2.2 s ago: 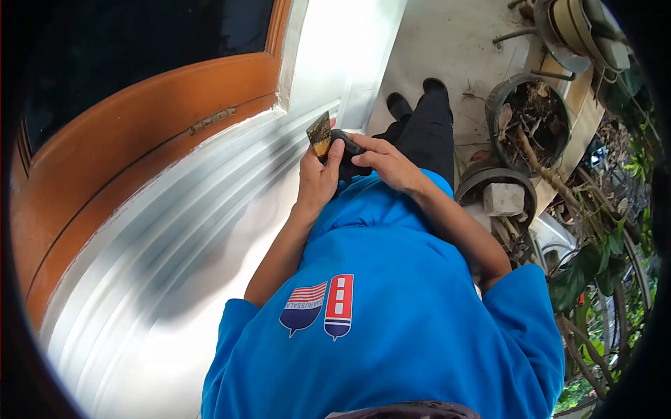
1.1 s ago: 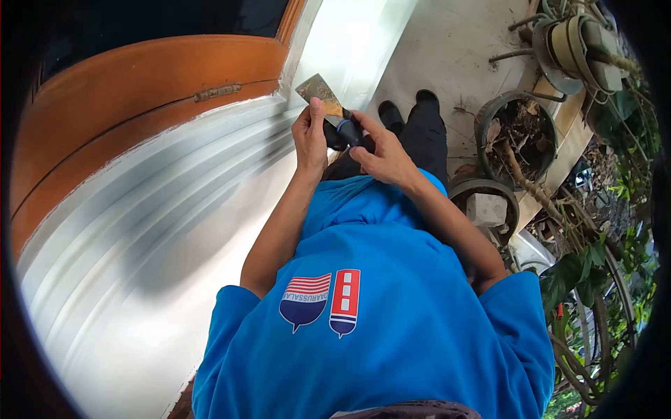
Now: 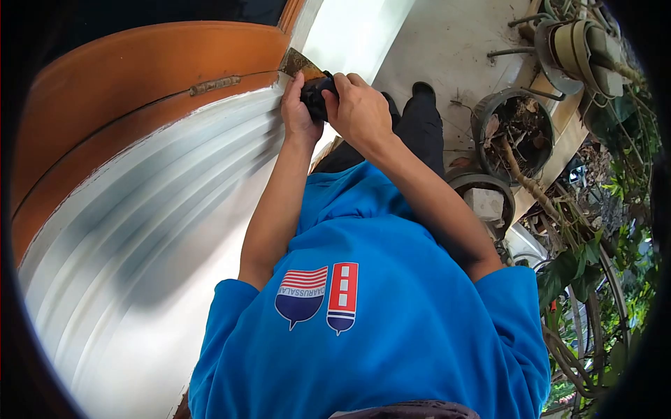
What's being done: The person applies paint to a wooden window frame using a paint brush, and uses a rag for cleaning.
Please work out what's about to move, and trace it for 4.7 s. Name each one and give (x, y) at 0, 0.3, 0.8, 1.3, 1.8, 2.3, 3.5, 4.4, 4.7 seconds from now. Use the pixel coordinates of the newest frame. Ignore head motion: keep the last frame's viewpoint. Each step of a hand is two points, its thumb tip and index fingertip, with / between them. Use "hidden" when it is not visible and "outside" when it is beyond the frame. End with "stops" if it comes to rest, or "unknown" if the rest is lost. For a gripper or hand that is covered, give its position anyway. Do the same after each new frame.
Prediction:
metal paint scraper with dark handle: (323, 81) (321, 80) (320, 80) (325, 86) (331, 128) (313, 128) (312, 165) stops
dark gray rag: (316, 98) (315, 97) (314, 98) (321, 108) (329, 142) (305, 102) (284, 69) (292, 62) (278, 79)
left hand: (296, 75)/(307, 71) (297, 75)/(307, 73) (296, 75)/(305, 74) (301, 79)/(311, 78) (316, 120)/(325, 115) (314, 129)/(320, 130) (313, 170)/(320, 162) stops
right hand: (328, 91)/(341, 91) (327, 92)/(338, 90) (325, 95)/(338, 93) (333, 102)/(343, 94) (340, 117)/(327, 114) (317, 96)/(316, 81) (291, 74)/(293, 62) (299, 71)/(304, 64) (284, 90)/(287, 81)

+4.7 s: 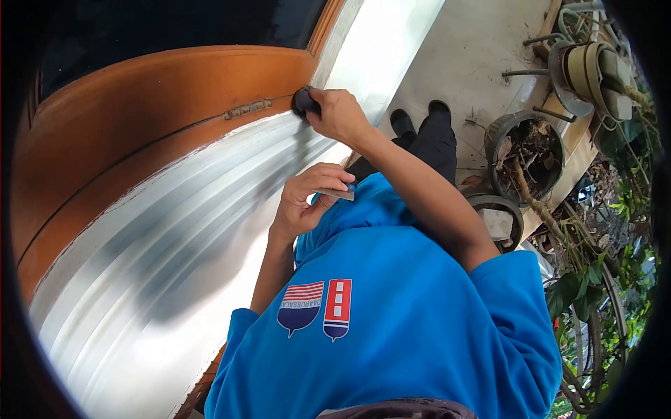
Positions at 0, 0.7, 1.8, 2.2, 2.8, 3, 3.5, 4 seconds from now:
metal paint scraper with dark handle: (340, 193) (333, 199) (335, 195) (330, 200) (336, 196) (329, 176) (379, 130) (426, 80)
dark gray rag: (305, 102) (281, 94) (306, 104) (278, 113) (294, 114) (354, 108) (383, 153) (425, 95)
left hand: (340, 195)/(345, 190) (335, 201)/(341, 197) (334, 198)/(341, 194) (328, 201)/(336, 197) (335, 198)/(342, 195) (329, 177)/(336, 169) (376, 115)/(387, 110) (400, 52)/(412, 65)
right hand: (311, 113)/(314, 104) (285, 95)/(291, 85) (307, 109)/(314, 102) (290, 126)/(286, 113) (303, 124)/(292, 111) (352, 117)/(346, 105) (406, 136)/(385, 106) (441, 113)/(441, 67)

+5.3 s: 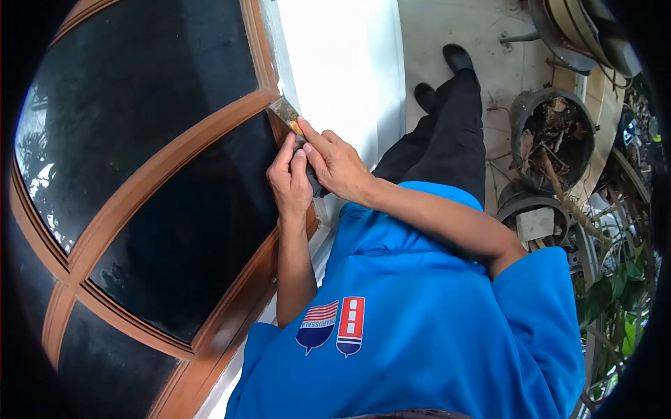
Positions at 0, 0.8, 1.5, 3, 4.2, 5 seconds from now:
metal paint scraper with dark handle: (300, 133) (291, 128) (292, 130) (292, 125) (285, 120) (285, 118)
dark gray rag: (312, 178) (310, 184) (310, 187) (312, 180) (290, 187) (288, 188)
left hand: (298, 152)/(293, 132) (293, 132)/(286, 124) (293, 134)/(285, 126) (294, 129)/(285, 120) (283, 124)/(277, 113) (282, 120)/(276, 109)
right hand: (309, 150)/(302, 120) (298, 145)/(295, 114) (301, 147)/(295, 117) (299, 137)/(294, 108) (288, 133)/(289, 113) (286, 127)/(287, 114)

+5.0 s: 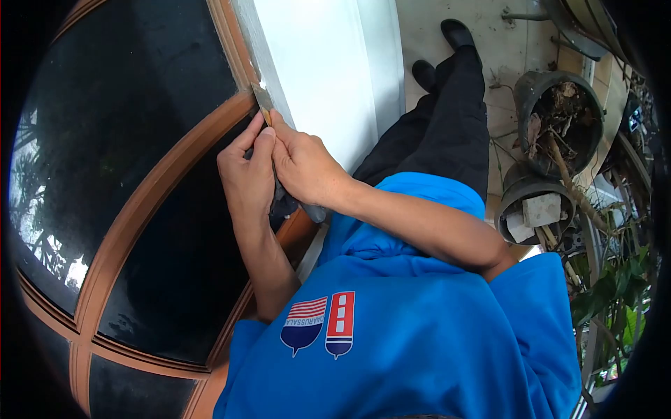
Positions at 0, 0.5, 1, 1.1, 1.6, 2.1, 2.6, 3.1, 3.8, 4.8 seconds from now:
metal paint scraper with dark handle: (270, 124) (271, 125) (269, 127) (269, 128) (270, 129) (269, 129) (268, 121) (268, 125) (291, 105) (294, 193)
dark gray rag: (282, 203) (282, 203) (278, 203) (277, 203) (279, 206) (279, 206) (282, 199) (284, 200) (299, 175) (332, 200)
left hand: (267, 128)/(260, 113) (264, 127)/(258, 112) (263, 130)/(256, 114) (264, 129)/(255, 112) (266, 130)/(257, 113) (266, 130)/(255, 112) (266, 128)/(255, 110) (266, 130)/(255, 111) (275, 130)/(264, 104) (303, 191)/(328, 157)
right hand: (272, 137)/(273, 118) (271, 133)/(275, 114) (270, 137)/(273, 120) (270, 137)/(273, 120) (274, 140)/(272, 127) (273, 144)/(277, 119) (274, 139)/(275, 112) (277, 141)/(275, 113) (292, 126)/(296, 99) (310, 189)/(298, 144)

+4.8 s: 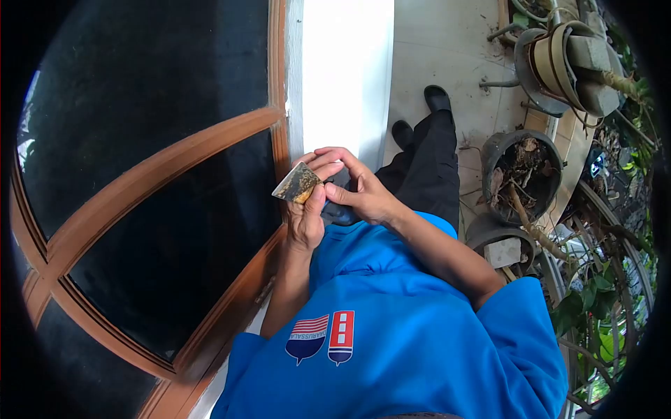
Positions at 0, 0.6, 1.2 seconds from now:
metal paint scraper with dark handle: (309, 192) (288, 216) (292, 207)
dark gray rag: (340, 201) (291, 116) (313, 114)
left hand: (322, 187)/(343, 167) (295, 210)/(320, 193) (299, 200)/(317, 191)
right hand: (324, 189)/(316, 156) (284, 100)/(293, 83) (310, 113)/(313, 96)

